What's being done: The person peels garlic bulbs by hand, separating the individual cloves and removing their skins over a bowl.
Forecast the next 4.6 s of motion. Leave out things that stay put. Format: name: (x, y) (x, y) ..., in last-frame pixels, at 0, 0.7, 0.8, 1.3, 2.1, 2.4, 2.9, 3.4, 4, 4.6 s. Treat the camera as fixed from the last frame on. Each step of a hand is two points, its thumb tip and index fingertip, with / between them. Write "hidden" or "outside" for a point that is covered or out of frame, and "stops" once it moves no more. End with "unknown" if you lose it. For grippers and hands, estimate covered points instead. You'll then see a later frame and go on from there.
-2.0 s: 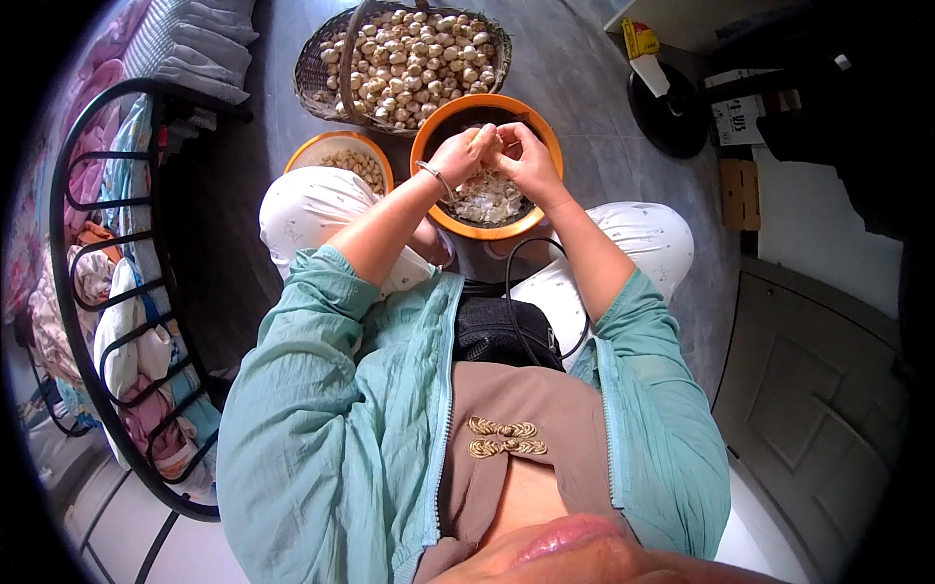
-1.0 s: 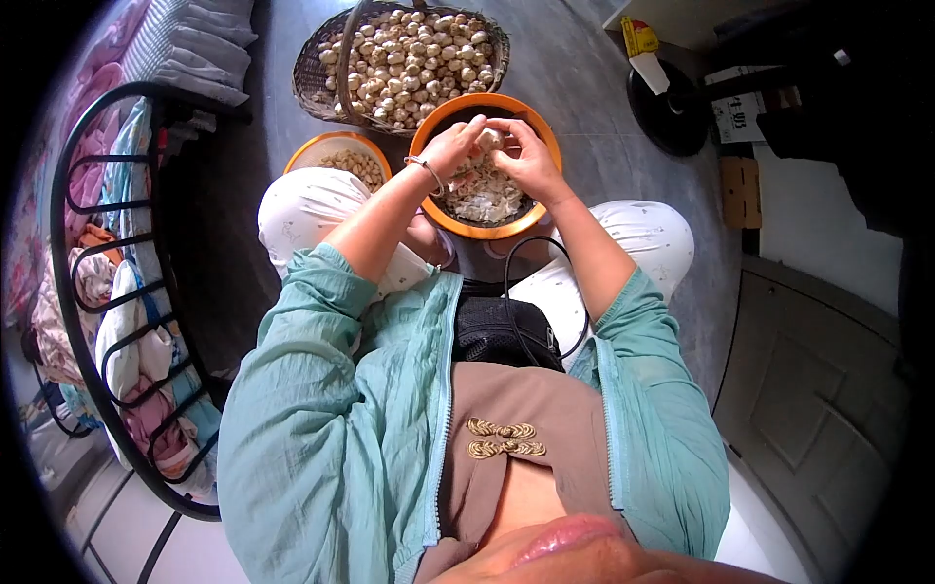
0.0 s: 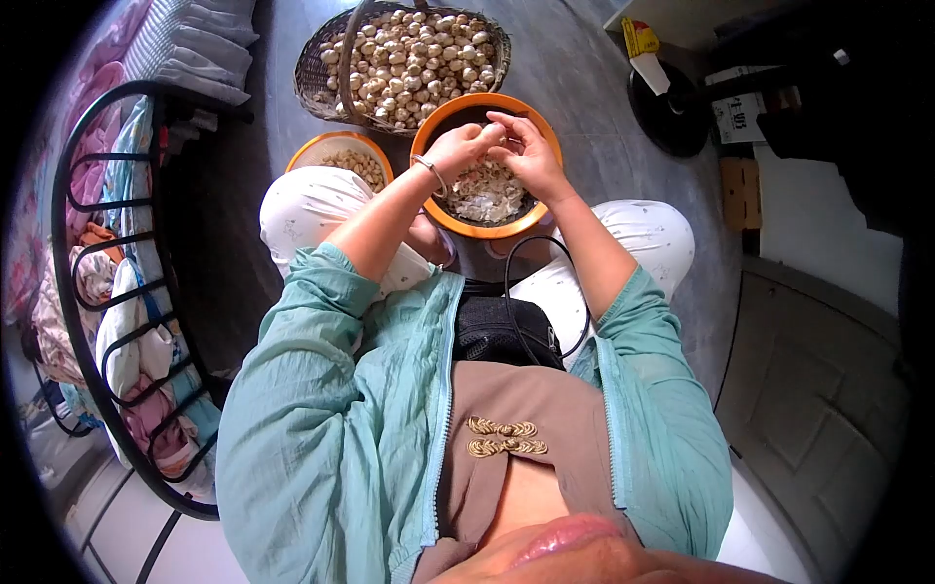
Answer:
left hand: (496, 123)/(492, 139) (479, 123)/(486, 143) (480, 142)/(472, 154) (500, 132)/(493, 147) (495, 124)/(490, 147) (489, 152)/(495, 141) (482, 125)/(471, 131) (489, 126)/(493, 142) (488, 149)/(481, 142) (482, 116)/(488, 136)

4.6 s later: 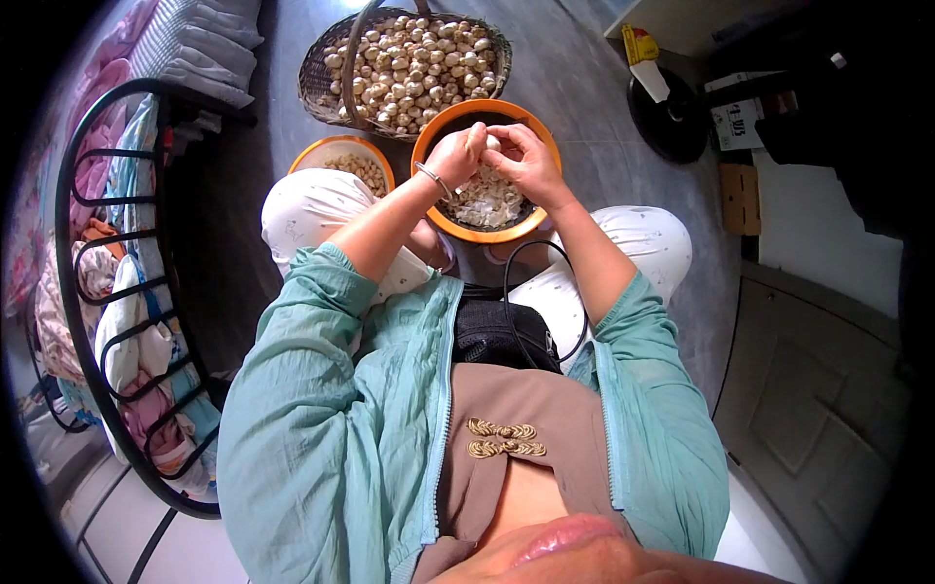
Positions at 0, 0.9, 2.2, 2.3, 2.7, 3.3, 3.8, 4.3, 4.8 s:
left hand: (483, 121)/(488, 141) (487, 136)/(475, 132) (494, 128)/(495, 139) (494, 129)/(495, 142) (490, 137)/(494, 149) (492, 135)/(487, 142) (496, 130)/(489, 138) (501, 134)/(489, 141) (503, 138)/(491, 145)

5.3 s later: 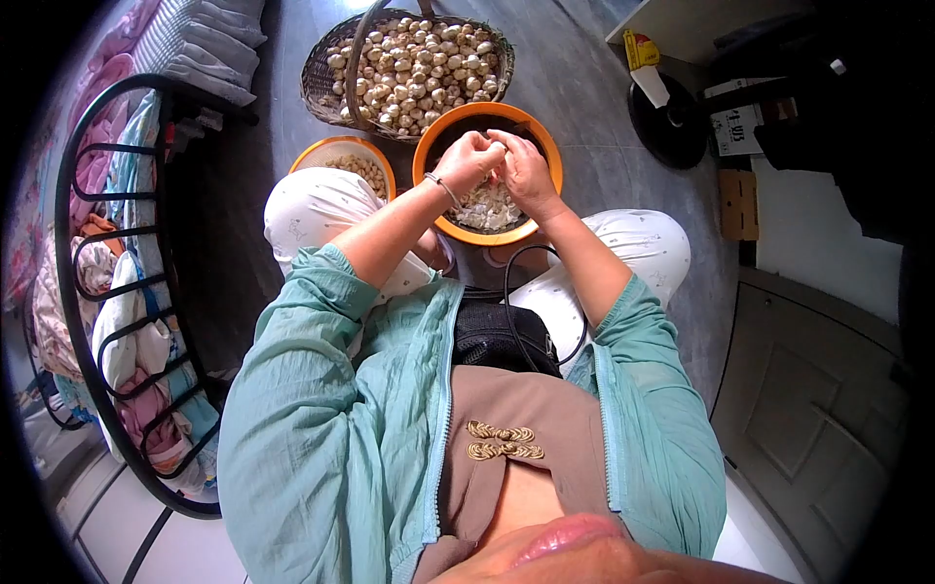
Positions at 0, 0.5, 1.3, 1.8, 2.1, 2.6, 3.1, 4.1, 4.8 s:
right hand: (502, 148)/(495, 130) (517, 137)/(504, 127) (522, 128)/(516, 126) (512, 134)/(505, 136) (513, 136)/(505, 137) (499, 145)/(496, 146) (510, 139)/(508, 147) (507, 135)/(499, 136) (506, 133)/(495, 136)

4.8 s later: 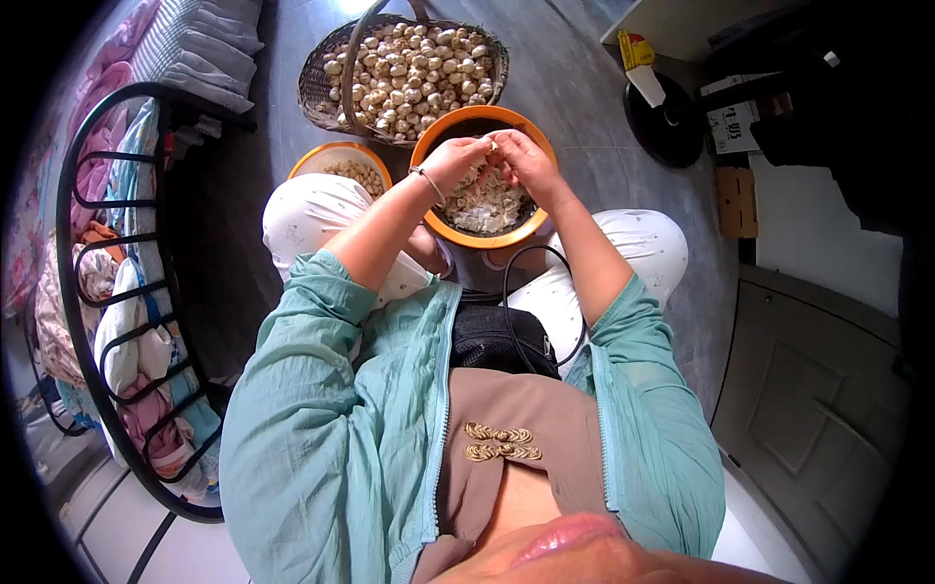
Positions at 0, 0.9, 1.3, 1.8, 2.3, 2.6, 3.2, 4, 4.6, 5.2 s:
left hand: (492, 138)/(494, 152) (489, 133)/(496, 153) (475, 117)/(504, 148) (478, 117)/(496, 147) (491, 132)/(496, 157) (489, 135)/(499, 158) (488, 146)/(499, 155) (480, 135)/(496, 158) (502, 142)/(487, 153) (493, 141)/(487, 156)
right hand: (500, 136)/(489, 139) (495, 137)/(490, 141) (529, 122)/(516, 135) (496, 138)/(489, 143) (498, 136)/(497, 133) (497, 137)/(496, 131) (495, 139)/(495, 132) (495, 145)/(492, 130) (505, 133)/(500, 132) (517, 125)/(502, 134)

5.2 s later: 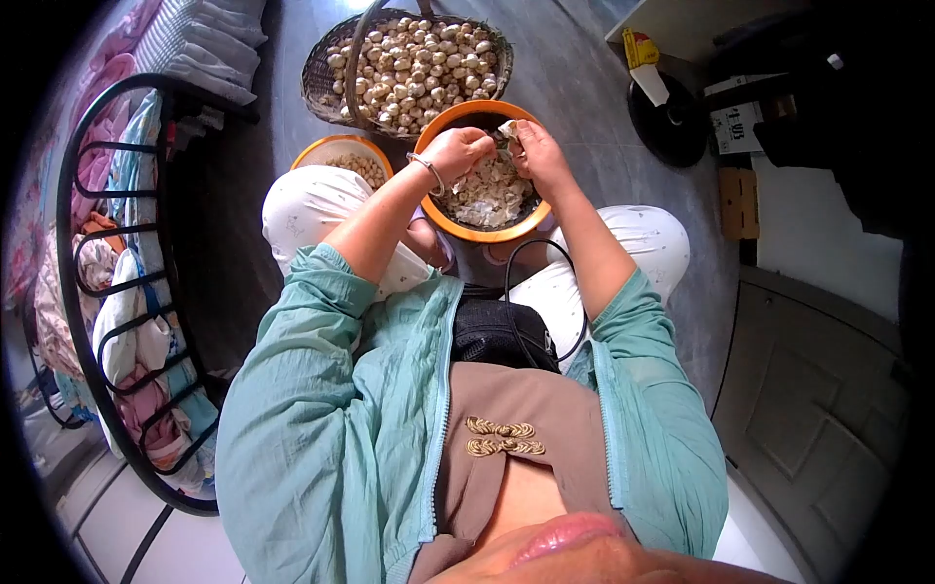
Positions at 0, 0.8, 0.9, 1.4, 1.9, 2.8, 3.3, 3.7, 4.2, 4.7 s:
white garlic bulb: (508, 136) (500, 136) (499, 137) (501, 141) (504, 148) (502, 143) (491, 133) stops
left hand: (496, 135)/(490, 150) (506, 139)/(491, 157) (506, 138)/(495, 156) (505, 146)/(496, 158) (503, 147)/(497, 159) (494, 137)/(487, 150) (482, 133)/(474, 142) (480, 138)/(476, 138) (481, 138)/(476, 140) (477, 131)/(474, 138)

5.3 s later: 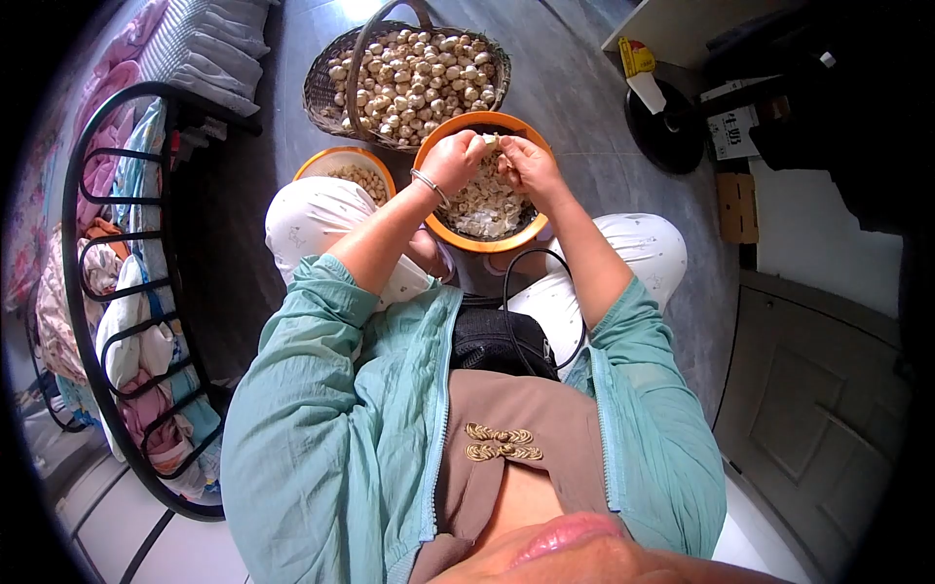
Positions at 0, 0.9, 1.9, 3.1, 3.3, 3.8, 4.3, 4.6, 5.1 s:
white garlic bulb: (489, 142) (505, 160) (495, 164) (496, 152) (489, 149) (493, 150) (492, 147) (487, 153) (484, 157)
left hand: (480, 138)/(476, 152) (495, 145)/(494, 153) (477, 175)/(479, 163) (487, 147)/(488, 160) (498, 148)/(495, 164) (489, 141)/(494, 156) (486, 135)/(495, 152) (487, 157)/(489, 161) (481, 152)/(484, 166)
right hand: (500, 139)/(490, 145) (505, 134)/(491, 147) (498, 142)/(489, 145) (506, 137)/(487, 148) (500, 141)/(482, 144) (492, 149)/(484, 138) (491, 149)/(485, 136) (492, 153)/(484, 138) (489, 160)/(483, 143)

